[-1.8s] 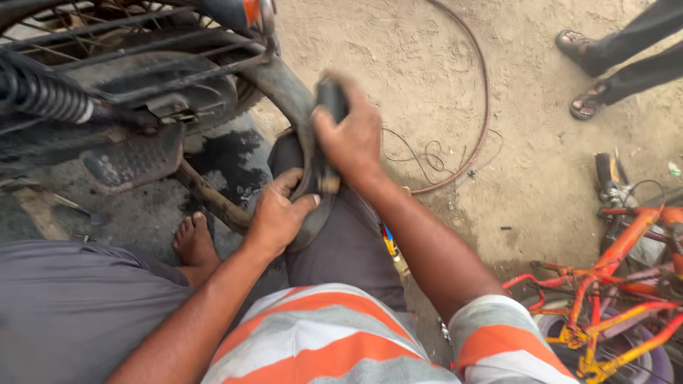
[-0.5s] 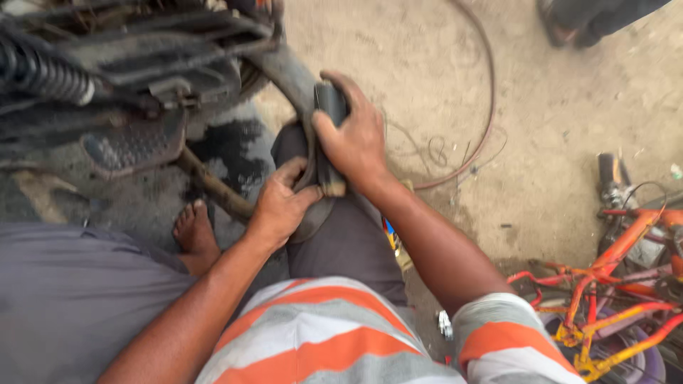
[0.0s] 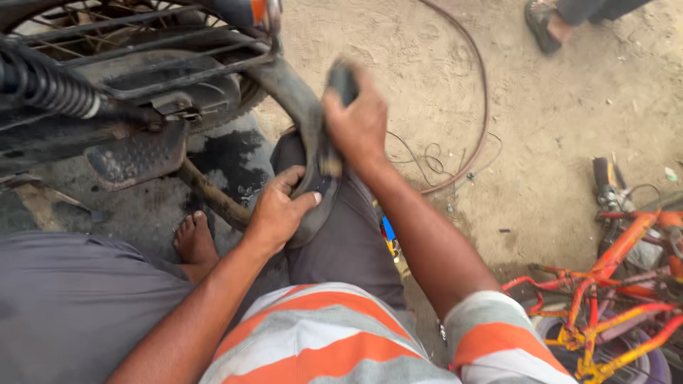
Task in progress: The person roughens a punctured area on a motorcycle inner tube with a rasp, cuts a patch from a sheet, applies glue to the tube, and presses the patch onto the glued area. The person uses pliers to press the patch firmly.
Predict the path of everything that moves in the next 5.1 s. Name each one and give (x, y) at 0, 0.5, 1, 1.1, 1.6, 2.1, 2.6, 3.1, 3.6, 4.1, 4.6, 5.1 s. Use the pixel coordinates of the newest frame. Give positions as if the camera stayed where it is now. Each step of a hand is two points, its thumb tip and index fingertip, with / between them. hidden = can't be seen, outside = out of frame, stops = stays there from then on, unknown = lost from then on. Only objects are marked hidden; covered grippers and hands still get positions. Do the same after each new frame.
grey rubber inner tube: (313, 144) (319, 151) (320, 150) (324, 153) (322, 151) (322, 149) (321, 152) (309, 161) (318, 151) (330, 158) (326, 157) (322, 158)
dark cylindrical rasp with wooden core: (337, 115) (356, 147) (335, 198) (336, 218) (335, 205) (333, 206) (334, 209) (370, 190) (346, 182) (361, 215) (362, 207) (390, 187)
left hand: (318, 199)/(321, 180) (304, 178)/(314, 179) (312, 171)/(320, 177) (313, 171)/(319, 183) (313, 173)/(321, 182) (314, 172)/(325, 182) (315, 172)/(324, 186) (304, 214)/(308, 200) (321, 205)/(323, 188) (325, 206)/(329, 191) (323, 205)/(329, 189) (317, 207)/(320, 194)
right hand: (338, 98)/(350, 61) (351, 131)/(363, 90) (323, 184)/(341, 145) (326, 210)/(341, 170) (323, 192)/(339, 154) (321, 193)/(338, 155) (319, 197)/(340, 158) (366, 171)/(376, 136) (345, 162)/(359, 124) (356, 187)/(375, 154) (355, 180)/(376, 147) (383, 168)/(403, 138)

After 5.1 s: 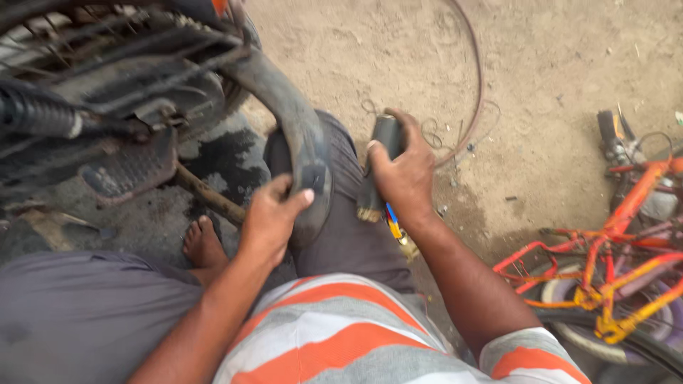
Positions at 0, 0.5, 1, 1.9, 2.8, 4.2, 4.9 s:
dark cylindrical rasp with wooden core: (379, 166) (333, 149) (339, 132) (339, 122) (330, 147) (339, 121) (327, 205)
left hand: (310, 196)/(311, 183) (308, 205)/(310, 189) (310, 201)/(312, 182) (309, 197)/(313, 179) (311, 200)/(321, 176) (310, 200)/(323, 173) (303, 204)/(308, 170)
right hand: (369, 148)/(386, 115) (330, 126)/(344, 100) (334, 114)/(348, 80) (337, 99)/(352, 67) (331, 125)/(340, 92) (342, 99)/(352, 72) (323, 168)/(323, 134)

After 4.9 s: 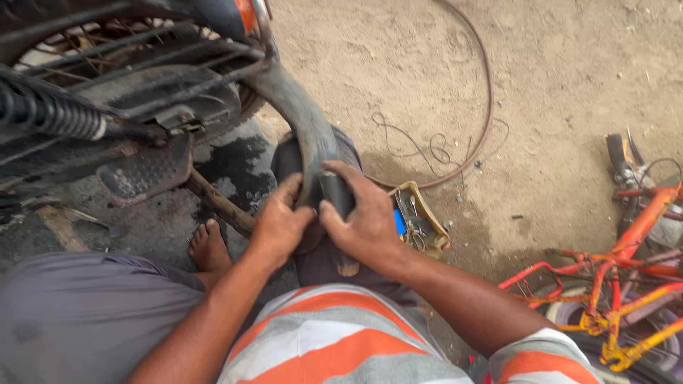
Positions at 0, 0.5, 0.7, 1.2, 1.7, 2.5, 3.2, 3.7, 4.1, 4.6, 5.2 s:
grey rubber inner tube: (318, 149) (316, 149) (313, 150) (318, 150) (306, 159) (298, 163) (296, 148) stops
dark cylindrical rasp with wooden core: (339, 219) (334, 205) (342, 120) (357, 106) (407, 210) (397, 221) (390, 229) stops
black patch sheet with white logos: hidden hidden hidden hidden hidden hidden hidden (410, 198) (313, 200) (138, 249) (197, 244)
left hand: (311, 213)/(317, 180) (308, 213)/(310, 175) (307, 208)/(308, 169) (304, 207)/(305, 169) (283, 216)/(283, 195) (271, 233)/(270, 212) (155, 253)/(137, 237) (181, 248)/(149, 223) (329, 207)/(298, 209) (156, 245)/(155, 242) (194, 259)/(180, 268)
right hand: (334, 179)/(335, 147) (318, 164)/(327, 125) (339, 99)/(355, 66) (356, 90)/(375, 59) (395, 202)/(405, 184) (392, 233)/(402, 213) (380, 218)/(389, 208) (420, 191)/(419, 192) (403, 177)/(399, 170) (415, 226)/(415, 236) (408, 236)/(413, 227)

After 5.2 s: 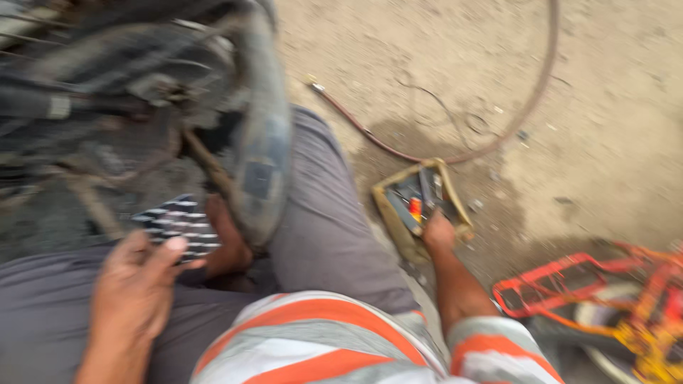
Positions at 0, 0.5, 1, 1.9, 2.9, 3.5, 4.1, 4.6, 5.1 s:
black patch sheet with white logos: (179, 227) (176, 226) (186, 215) (207, 188) (317, 192) (285, 144) (318, 161) (310, 145) (282, 121)
large brass-handled scissors: hidden (424, 175) (465, 193) (241, 214) (390, 139) (361, 224) (351, 224) (342, 214) (328, 196)
left hand: (175, 243)/(161, 252) (176, 242)/(177, 236) (186, 229)/(189, 223) (193, 198)/(189, 179) (281, 196)/(291, 187) (257, 160)/(266, 159) (291, 169)/(300, 162) (279, 141)/(287, 151) (250, 118)/(261, 115)
right hand: (427, 214)/(435, 203) (415, 179)/(432, 168) (480, 180)/(478, 170) (266, 282)/(257, 229) (342, 189)/(351, 159) (351, 286)/(366, 240) (335, 282)/(350, 245) (329, 267)/(345, 232) (312, 257)/(329, 214)

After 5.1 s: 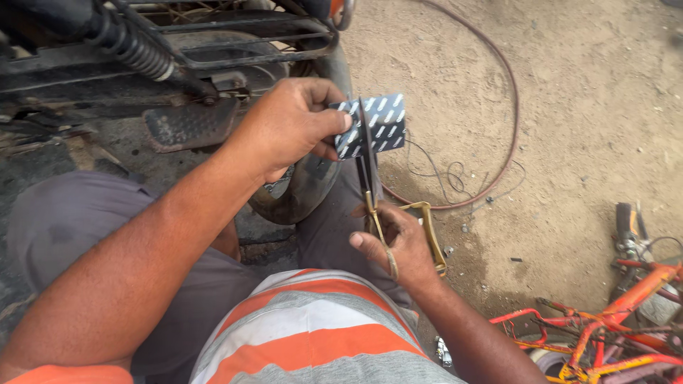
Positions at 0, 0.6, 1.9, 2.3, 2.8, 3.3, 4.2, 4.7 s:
black patch sheet with white logos: (368, 126) (367, 136) (371, 161) (368, 166) (352, 132) (291, 153) stops
large brass-handled scissors: (368, 196) (368, 204) (367, 211) (365, 211) (384, 203) (388, 185) (393, 195) (378, 217)
left hand: (349, 118)/(352, 119) (346, 132)/(350, 130) (356, 147)/(355, 152) (353, 156)/(354, 159) (331, 143)/(333, 132) (297, 172)/(289, 170) (301, 162)/(297, 157) (298, 163)/(293, 163)
right hand: (350, 241)/(360, 215) (347, 246)/(355, 220) (347, 243)/(361, 230) (349, 242)/(359, 233) (366, 238)/(372, 218) (369, 217)/(377, 209) (375, 225)/(386, 220) (368, 253)/(381, 236)

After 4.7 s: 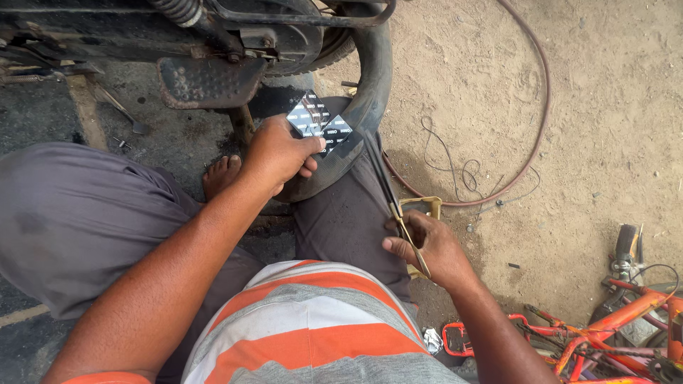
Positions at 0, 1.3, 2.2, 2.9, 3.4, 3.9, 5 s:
black patch sheet with white logos: (318, 124) (342, 149) (351, 151) (354, 151) (351, 155) (347, 163) (376, 189)
large brass-handled scissors: (395, 210) (371, 214) (376, 216) (376, 217) (374, 220) (370, 219) (433, 159)
left hand: (321, 141)/(315, 140) (343, 172)/(340, 164) (341, 161)/(344, 169) (343, 162)/(343, 170) (343, 169)/(341, 175) (342, 176)/(342, 182) (366, 223)/(365, 214)
right hand: (381, 247)/(394, 229) (362, 258)/(374, 237) (363, 256)/(377, 234) (364, 258)/(377, 238) (363, 259)/(376, 240) (363, 255)/(378, 244) (391, 183)/(401, 164)

